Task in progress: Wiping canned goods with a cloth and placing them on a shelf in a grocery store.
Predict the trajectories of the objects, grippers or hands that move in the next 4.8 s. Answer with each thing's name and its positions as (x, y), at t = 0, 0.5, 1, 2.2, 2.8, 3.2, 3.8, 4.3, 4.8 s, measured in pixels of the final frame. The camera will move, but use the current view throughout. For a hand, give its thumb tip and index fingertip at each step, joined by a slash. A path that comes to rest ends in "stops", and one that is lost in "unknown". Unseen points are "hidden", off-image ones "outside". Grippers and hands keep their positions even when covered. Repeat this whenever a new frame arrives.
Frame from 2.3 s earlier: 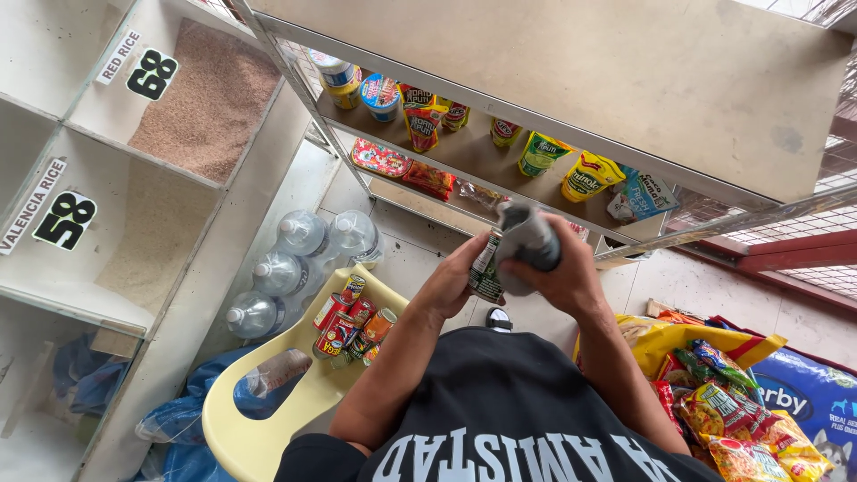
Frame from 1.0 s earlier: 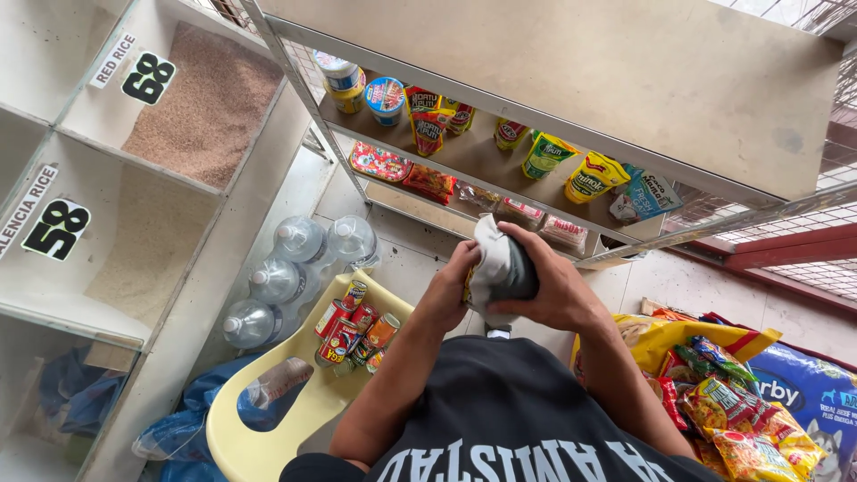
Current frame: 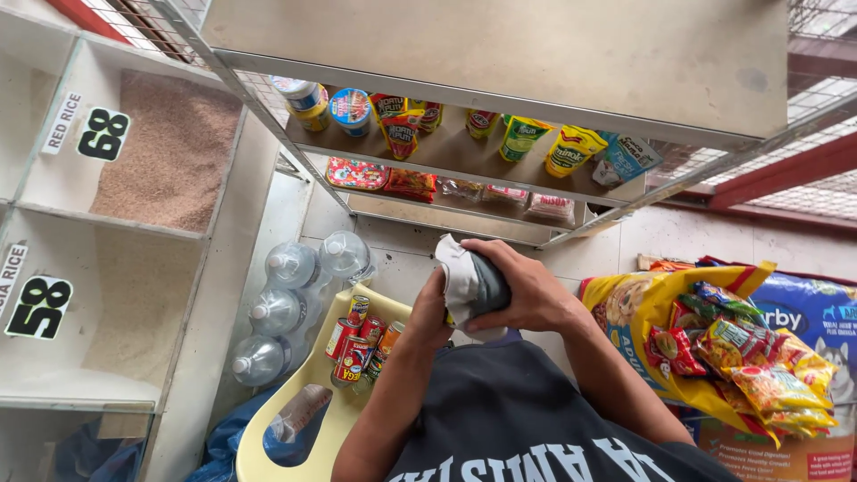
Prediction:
green Young's Town sardine can: (453, 303) (471, 303) (481, 294) (522, 268) (524, 266) (521, 276) (519, 271) (520, 251) (534, 262)
gray and white cloth: (471, 284) (498, 267) (510, 268) (558, 260) (557, 241) (543, 251) (545, 240) (554, 241) (575, 216)
left hand: (445, 255)/(471, 260) (460, 261)/(475, 255) (474, 256)/(490, 253) (501, 237)/(537, 242) (509, 238)/(529, 237) (506, 236)/(535, 239) (501, 233)/(533, 239) (512, 232)/(519, 227) (515, 238)/(533, 234)
right hand: (465, 325)/(464, 240) (477, 304)/(492, 237) (493, 312)/(507, 231) (540, 310)/(561, 204) (541, 286)/(548, 207) (535, 300)/(535, 210) (533, 291)/(531, 206) (541, 294)/(538, 195) (539, 266)/(556, 204)

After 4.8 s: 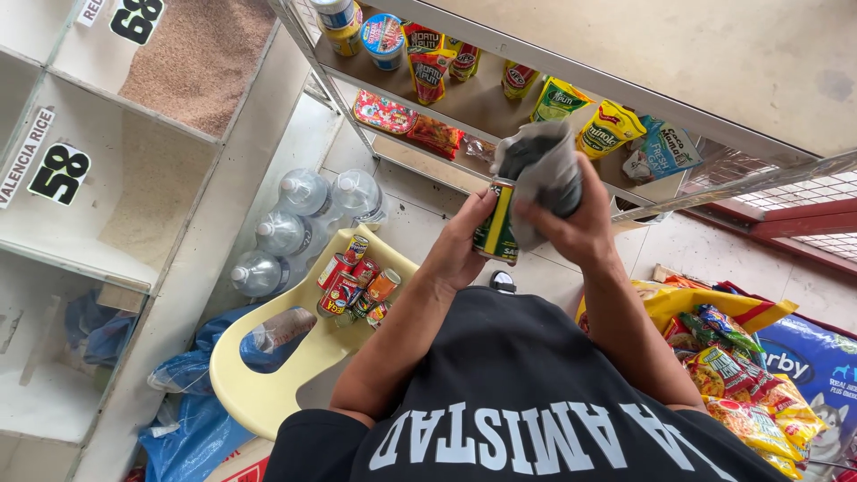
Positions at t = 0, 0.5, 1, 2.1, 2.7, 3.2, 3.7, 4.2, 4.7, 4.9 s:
gray and white cloth: (542, 177) (527, 187) (538, 178) (535, 186) (578, 166) (542, 189) (535, 211) (515, 220) (540, 198) (524, 221)
left hand: (484, 191)/(505, 193) (470, 184)/(513, 195) (471, 181)/(509, 189) (467, 190)/(500, 189) (490, 205)/(503, 187) (470, 186)/(515, 202) (482, 189)/(516, 202) (488, 194)/(499, 195) (481, 190)/(506, 197) (486, 197)/(504, 202)
right hand: (495, 221)/(527, 161) (501, 218)/(523, 163) (505, 214)/(534, 154) (500, 222)/(530, 164) (579, 190)/(591, 155) (492, 238)/(529, 167) (495, 257)/(529, 169) (491, 270)/(514, 169) (493, 235)/(524, 187) (487, 262)/(512, 191)

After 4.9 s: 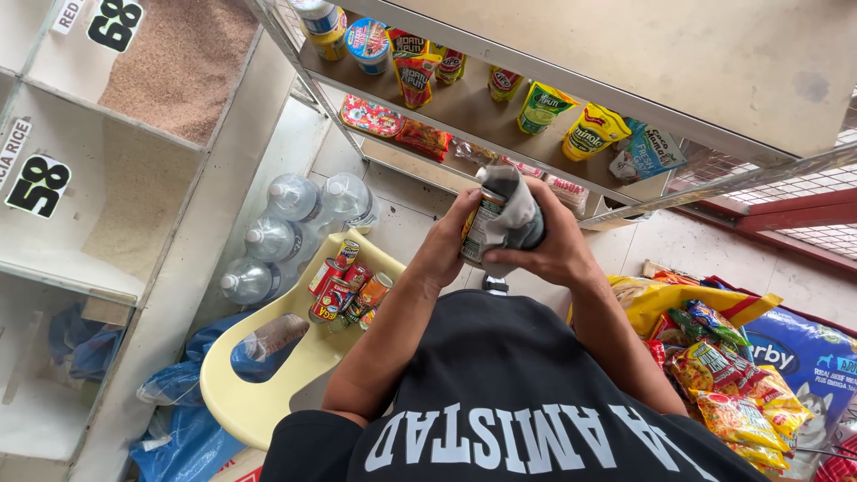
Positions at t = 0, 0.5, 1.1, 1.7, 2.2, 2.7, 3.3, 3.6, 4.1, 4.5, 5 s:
green Young's Town sardine can: (483, 228) (478, 202) (482, 214) (487, 224) (483, 219) (439, 227) (434, 232) (457, 228) (476, 221) (494, 221) (504, 203)
gray and white cloth: (513, 214) (545, 190) (524, 220) (531, 236) (549, 235) (481, 244) (522, 249) (524, 242) (519, 238) (541, 228) (564, 236)
left hand: (474, 190)/(493, 195) (498, 220)/(474, 170) (515, 229)/(496, 176) (520, 242)/(507, 184) (512, 248)/(497, 188) (478, 250)/(457, 197) (415, 230)/(427, 222) (450, 234)/(455, 218) (462, 204)/(483, 206) (483, 194)/(516, 200) (489, 185)/(506, 189)
right hand: (477, 257)/(501, 184) (533, 226)/(534, 197) (518, 250)/(506, 207) (531, 255)/(514, 218) (537, 255)/(531, 224) (467, 275)/(458, 232) (509, 267)/(517, 268) (512, 270)/(515, 242) (498, 272)/(498, 232) (528, 276)/(518, 234) (562, 268)/(544, 243)

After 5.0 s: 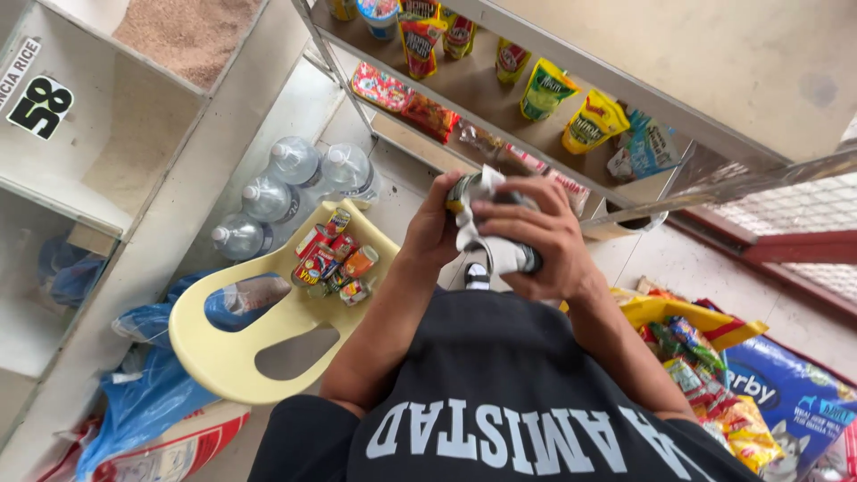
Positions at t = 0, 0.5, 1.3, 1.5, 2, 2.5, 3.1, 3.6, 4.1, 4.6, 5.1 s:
green Young's Town sardine can: (463, 195) (483, 216) (510, 233) (495, 214) (507, 213) (516, 223) (525, 226) (528, 226) (523, 220) (512, 222) (511, 211)
gray and white cloth: (498, 228) (577, 224) (567, 191) (517, 243) (591, 216) (562, 204) (578, 192) (578, 191) (569, 190) (545, 214) (533, 239)
left hand: (450, 176)/(467, 183) (481, 201)/(476, 168) (488, 188)/(523, 193) (480, 180)/(503, 191) (482, 176)/(509, 182) (498, 180)/(519, 192) (509, 179)/(532, 188) (505, 182)/(526, 191) (495, 177)/(522, 190) (492, 177)/(523, 191) (480, 179)/(511, 196)
right hand: (494, 259)/(478, 231) (572, 235)/(570, 207) (547, 217)/(555, 174) (510, 284)/(505, 238) (576, 230)/(585, 183) (550, 216)/(554, 176) (564, 203)/(568, 169) (561, 207)/(566, 171) (556, 209)/(558, 172) (538, 245)/(534, 202) (529, 264)/(528, 224)

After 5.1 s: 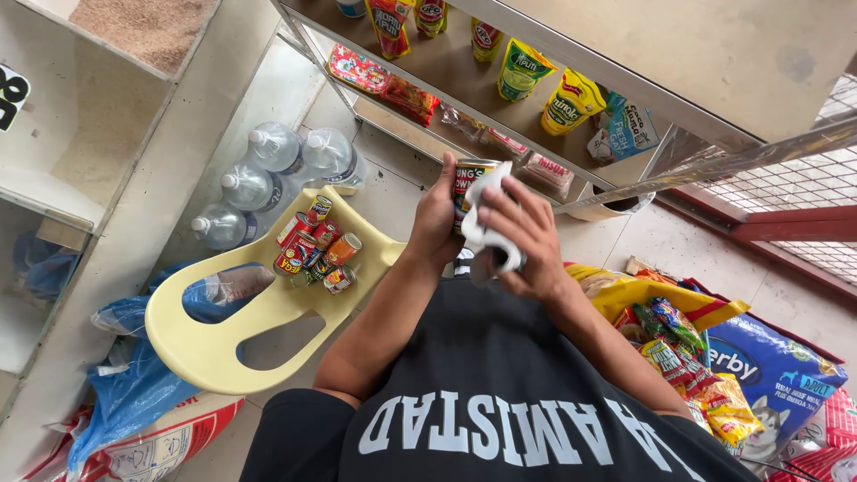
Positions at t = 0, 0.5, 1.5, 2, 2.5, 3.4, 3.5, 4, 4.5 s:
green Young's Town sardine can: (471, 191) (482, 181) (452, 199) (458, 203) (466, 208) (462, 219) (462, 205) (472, 213) (473, 213)
gray and white cloth: (489, 221) (482, 238) (498, 223) (527, 185) (510, 188) (480, 202) (497, 172) stops
left hand: (437, 158)/(471, 175) (456, 156)/(468, 172) (431, 164)/(456, 174) (423, 167)/(459, 172) (431, 170)/(465, 180) (442, 165)/(461, 175) (434, 165)/(456, 174) (443, 163)/(468, 176) (445, 157)/(481, 172)
right hand: (485, 248)/(483, 205) (484, 280)/(473, 230) (495, 245)/(484, 203) (515, 196)/(510, 162) (497, 203)/(489, 173) (482, 231)/(466, 189) (493, 187)/(485, 154) (483, 205)/(475, 172) (492, 208)/(483, 174)

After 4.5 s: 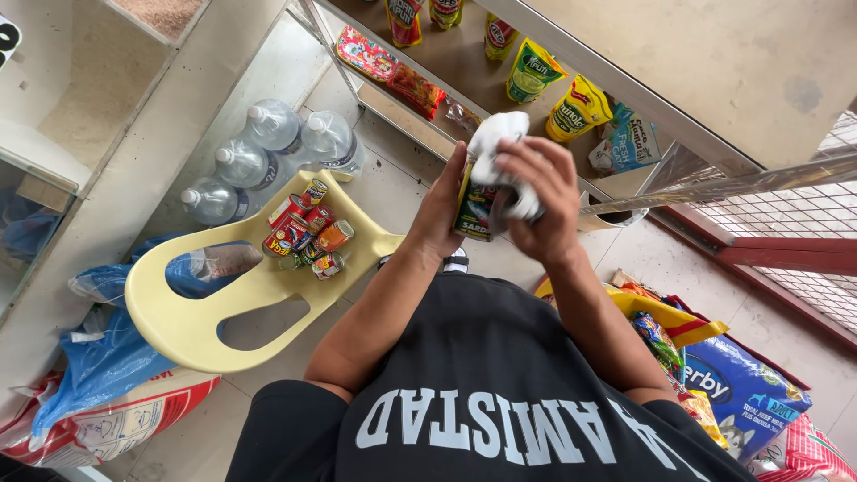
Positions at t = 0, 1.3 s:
green Young's Town sardine can: (478, 204) (443, 123)
left hand: (457, 143)/(490, 163) (451, 108)/(455, 84)
right hand: (500, 199)/(495, 164) (483, 151)/(495, 146)

